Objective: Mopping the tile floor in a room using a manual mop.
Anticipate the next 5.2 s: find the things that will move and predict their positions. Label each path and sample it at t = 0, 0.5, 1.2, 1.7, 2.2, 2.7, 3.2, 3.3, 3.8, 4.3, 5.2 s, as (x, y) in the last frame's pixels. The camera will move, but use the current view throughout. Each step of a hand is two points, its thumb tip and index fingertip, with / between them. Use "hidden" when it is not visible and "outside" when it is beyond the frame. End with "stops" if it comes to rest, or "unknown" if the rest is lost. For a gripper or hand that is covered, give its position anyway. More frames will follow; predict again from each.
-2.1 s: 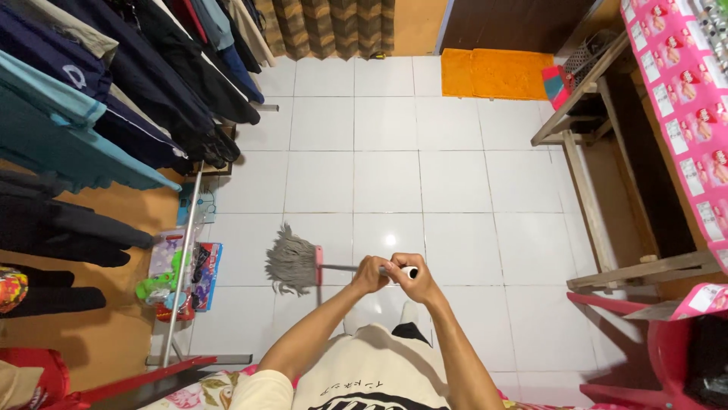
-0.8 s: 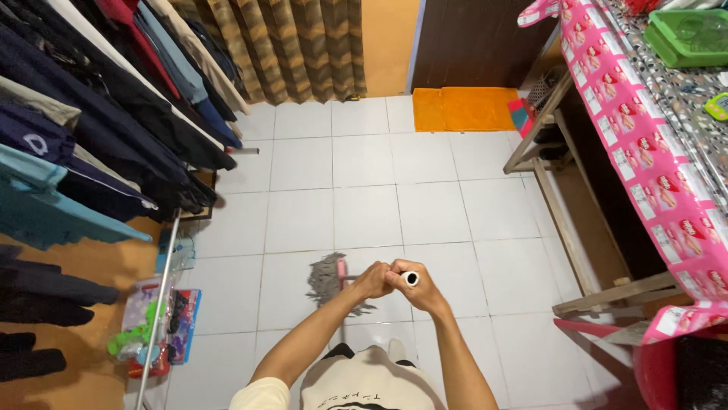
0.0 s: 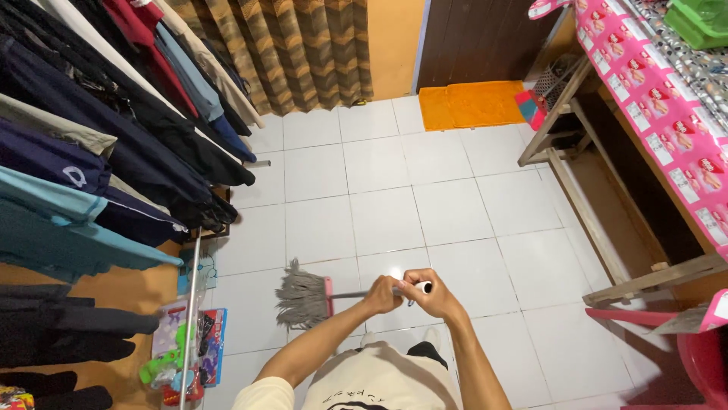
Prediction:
grey string mop with pink clamp: (329, 296) (417, 282) (382, 265) (334, 265) (440, 257) (452, 246) (339, 206) (319, 205) (295, 206) (384, 207) (346, 203)
left hand: (399, 294)/(402, 291) (455, 285)/(451, 282) (434, 263)/(434, 263) (400, 260)/(401, 261) (480, 260)/(480, 256) (469, 240)/(465, 243) (396, 215)/(397, 216) (378, 214)/(381, 215) (365, 215)/(371, 216) (431, 222)/(432, 219) (401, 208)/(400, 210)
right hand: (398, 283)/(413, 296) (428, 270)/(438, 285) (443, 244)/(447, 253) (414, 241)/(421, 253) (481, 236)/(495, 248) (451, 203)/(462, 215) (387, 183)/(394, 194) (374, 183)/(381, 196) (363, 185)/(369, 198) (415, 186)/(425, 197) (391, 178)/(401, 189)

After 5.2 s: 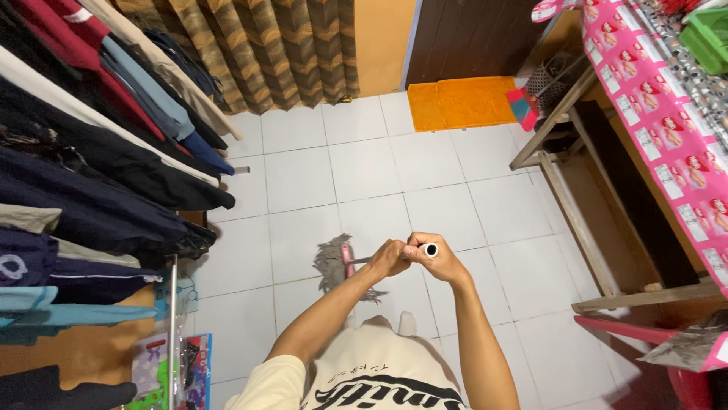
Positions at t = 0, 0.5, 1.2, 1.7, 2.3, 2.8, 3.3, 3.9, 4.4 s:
grey string mop with pink clamp: (348, 262) (279, 262) (362, 252) (433, 264) (371, 207) (277, 208) (328, 214) (396, 226) (323, 194)
left hand: (407, 257)/(405, 258) (353, 256)/(360, 259) (413, 249)/(418, 245) (456, 253)/(454, 253) (413, 218)/(412, 217) (352, 214)/(359, 216) (389, 219)/(392, 218) (424, 214)/(422, 214) (377, 203)/(375, 204)
right hand: (403, 247)/(414, 258) (352, 244)/(359, 254) (406, 231)/(422, 242) (434, 230)/(450, 240) (406, 190)/(416, 203) (355, 190)/(361, 203) (383, 188)/(394, 202) (391, 184)/(398, 197) (360, 173)/(368, 187)

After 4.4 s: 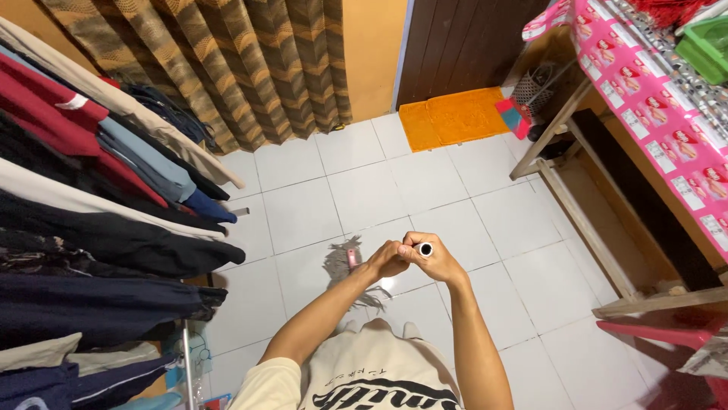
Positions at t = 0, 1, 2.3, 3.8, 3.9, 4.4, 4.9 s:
grey string mop with pink clamp: (353, 262) (347, 244) (357, 202) (327, 172) (305, 176) (263, 179) (325, 167)
left hand: (406, 257)/(404, 258) (403, 240)/(406, 238) (412, 205)/(413, 204) (384, 178)/(388, 179) (367, 177)/(368, 179) (332, 180)/(337, 183) (383, 175)/(385, 176)
right hand: (398, 247)/(407, 258) (400, 216)/(411, 230) (425, 175)/(428, 187) (384, 139)/(389, 151) (367, 141)/(373, 153) (323, 144)/(332, 158) (370, 135)/(382, 147)

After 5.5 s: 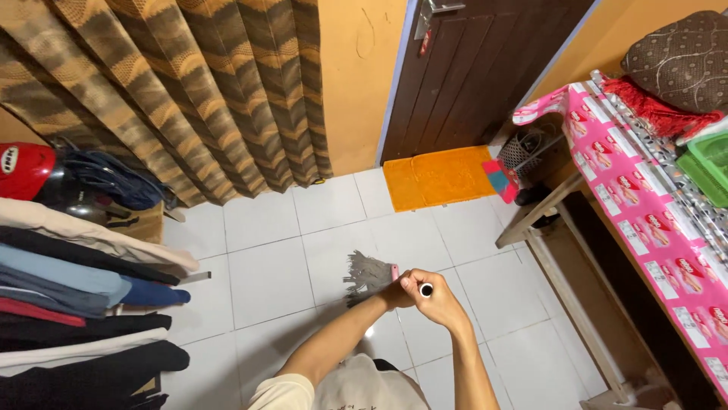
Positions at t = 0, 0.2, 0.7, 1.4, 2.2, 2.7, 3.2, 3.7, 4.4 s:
grey string mop with pink clamp: (390, 277) (382, 272) (288, 267) (204, 268) (360, 264) (326, 262) (204, 262) (210, 249) (339, 216)
left hand: (430, 290)/(429, 289) (426, 287)/(425, 285) (346, 270)/(345, 272) (297, 271)/(295, 273) (399, 280)/(396, 280) (377, 273)/(380, 271) (293, 262)/(296, 264) (302, 257)/(304, 259) (381, 218)/(380, 220)
right hand: (402, 280)/(410, 292) (404, 276)/(418, 289) (335, 255)/(346, 265) (282, 247)/(293, 263) (363, 267)/(369, 279) (354, 261)/(365, 272) (282, 240)/(289, 253) (286, 230)/(294, 245) (344, 195)/(353, 209)

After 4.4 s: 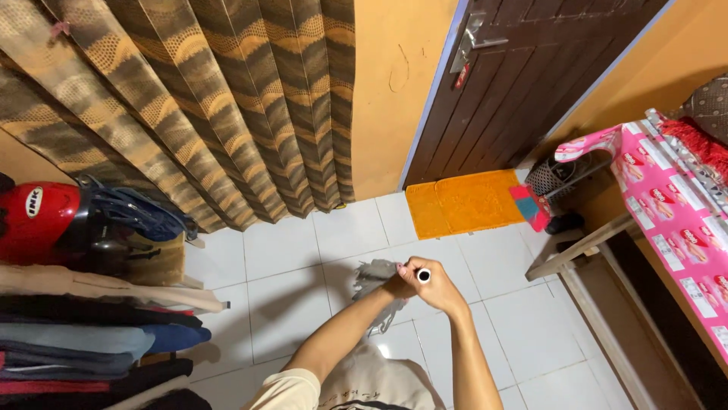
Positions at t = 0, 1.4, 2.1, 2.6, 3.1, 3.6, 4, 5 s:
grey string mop with pink clamp: (387, 279) (298, 254) (299, 236) (276, 235) (382, 231) (396, 242) (332, 287) (380, 326)
left hand: (429, 277)/(427, 278) (361, 275)/(359, 274) (362, 255)/(362, 257) (358, 248)/(355, 250) (432, 250)/(425, 251) (441, 258)/(435, 257) (403, 296)/(401, 295) (449, 329)/(444, 330)
right hand: (400, 268)/(410, 282) (327, 247)/(337, 263) (340, 231)/(349, 245) (361, 226)/(365, 239) (431, 222)/(441, 235) (432, 238)/(440, 249) (401, 285)/(407, 295) (472, 332)/(474, 342)

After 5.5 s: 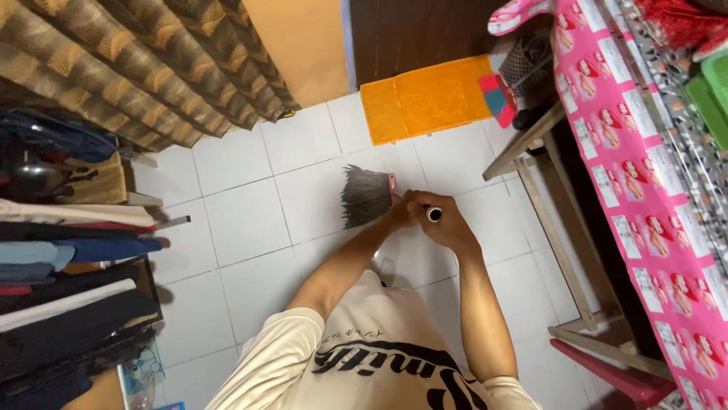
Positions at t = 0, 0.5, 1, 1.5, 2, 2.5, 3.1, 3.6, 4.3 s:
grey string mop with pink clamp: (392, 192) (347, 196) (318, 201) (421, 180) (510, 163) (453, 210) (380, 255) (476, 232) (545, 215)
left hand: (435, 211)/(437, 205) (424, 213)/(423, 206) (395, 209)/(394, 204) (479, 193)/(470, 189) (541, 181)/(534, 181) (511, 214)/(496, 211) (448, 247)/(441, 241) (535, 222)/(524, 219) (587, 212)/(573, 210)
right hand: (411, 207)/(411, 207) (428, 192)/(429, 200) (402, 197)/(409, 206) (500, 176)/(505, 186) (558, 164)/(558, 170) (528, 206)/(528, 215) (464, 244)/(467, 251) (568, 217)/(577, 226) (621, 211)/(627, 218)

